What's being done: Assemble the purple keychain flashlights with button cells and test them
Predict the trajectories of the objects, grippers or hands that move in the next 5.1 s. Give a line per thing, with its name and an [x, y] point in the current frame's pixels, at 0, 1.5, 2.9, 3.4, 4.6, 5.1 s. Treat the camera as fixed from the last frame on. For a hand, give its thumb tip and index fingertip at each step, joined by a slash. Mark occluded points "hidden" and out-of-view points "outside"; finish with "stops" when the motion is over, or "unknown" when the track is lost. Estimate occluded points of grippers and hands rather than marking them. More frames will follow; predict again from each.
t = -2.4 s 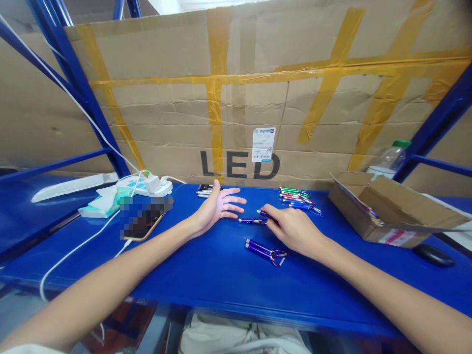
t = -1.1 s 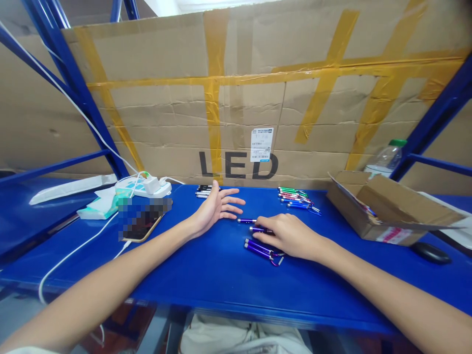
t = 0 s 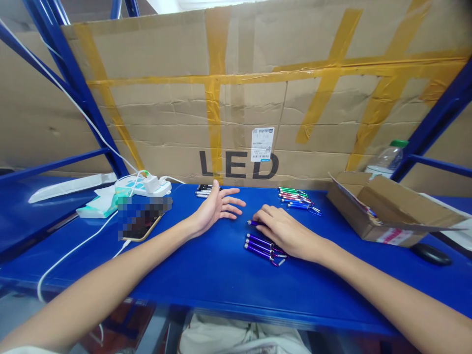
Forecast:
purple keychain flashlight: [254, 223] [262, 218] [265, 211] [267, 212] [263, 217] [262, 215]
right hand: [258, 225]/[255, 227] [260, 220]/[264, 223] [266, 214]/[262, 213] [270, 212]/[264, 213] [262, 219]/[256, 215] [264, 219]/[259, 222]

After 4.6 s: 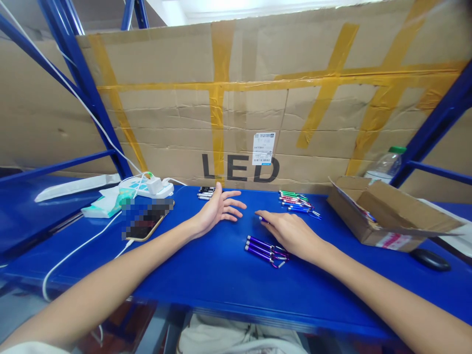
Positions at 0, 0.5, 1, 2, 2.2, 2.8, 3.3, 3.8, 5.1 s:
purple keychain flashlight: [263, 219] [262, 218] [261, 221] [262, 220] [262, 220] [261, 225] [260, 227] [258, 235] hidden
left hand: [220, 179]/[243, 193] [220, 179]/[242, 193] [219, 180]/[242, 193] [222, 180]/[241, 193] [222, 180]/[241, 193] [221, 179]/[242, 193] [222, 180]/[242, 193] [234, 188]/[244, 197] [255, 255]/[261, 243]
right hand: [262, 221]/[256, 218] [264, 221]/[259, 224] [268, 225]/[259, 223] [267, 224]/[258, 216] [267, 225]/[257, 218] [266, 228]/[256, 222] [260, 230]/[255, 227] [251, 248]/[259, 239] [267, 217]/[261, 216]

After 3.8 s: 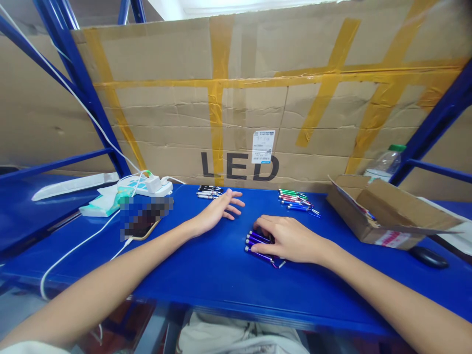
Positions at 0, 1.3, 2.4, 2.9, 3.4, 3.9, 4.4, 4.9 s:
bunch of purple keychain flashlights: [263, 249] [262, 246] [221, 214] [209, 204] [210, 203] [201, 200] stops
bunch of blue keychain flashlights: [300, 206] [300, 206] [300, 206] [300, 206] [294, 205] [288, 203] [289, 204] [274, 218]
left hand: [235, 186]/[245, 195] [255, 254]/[261, 242] [214, 218]/[219, 210] [198, 206]/[200, 204] [199, 204]/[204, 202] [226, 214]/[230, 213] [232, 219]/[234, 218] [233, 221]/[234, 217]
right hand: [251, 247]/[259, 237] [267, 215]/[261, 215] [262, 223]/[261, 225] [264, 220]/[264, 223] [287, 210]/[284, 206] [307, 210]/[295, 205] [306, 209]/[293, 204] unknown

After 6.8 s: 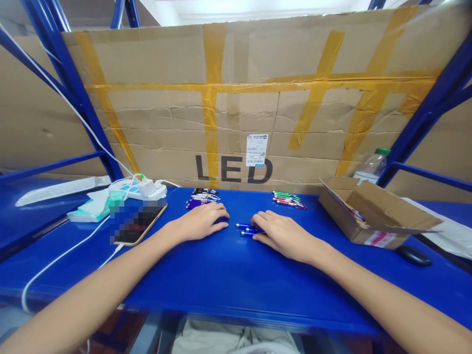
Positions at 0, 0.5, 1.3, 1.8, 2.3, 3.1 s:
left hand: [228, 224]/[229, 220] [228, 224]/[229, 220] [228, 224]/[229, 220] [227, 224]/[229, 220] [228, 224]/[230, 220] [236, 219]/[242, 214]
right hand: [255, 235]/[255, 231] [254, 235]/[258, 235] [254, 237]/[256, 234] [254, 239]/[254, 236] [255, 236]/[254, 236] [258, 218]/[245, 211]

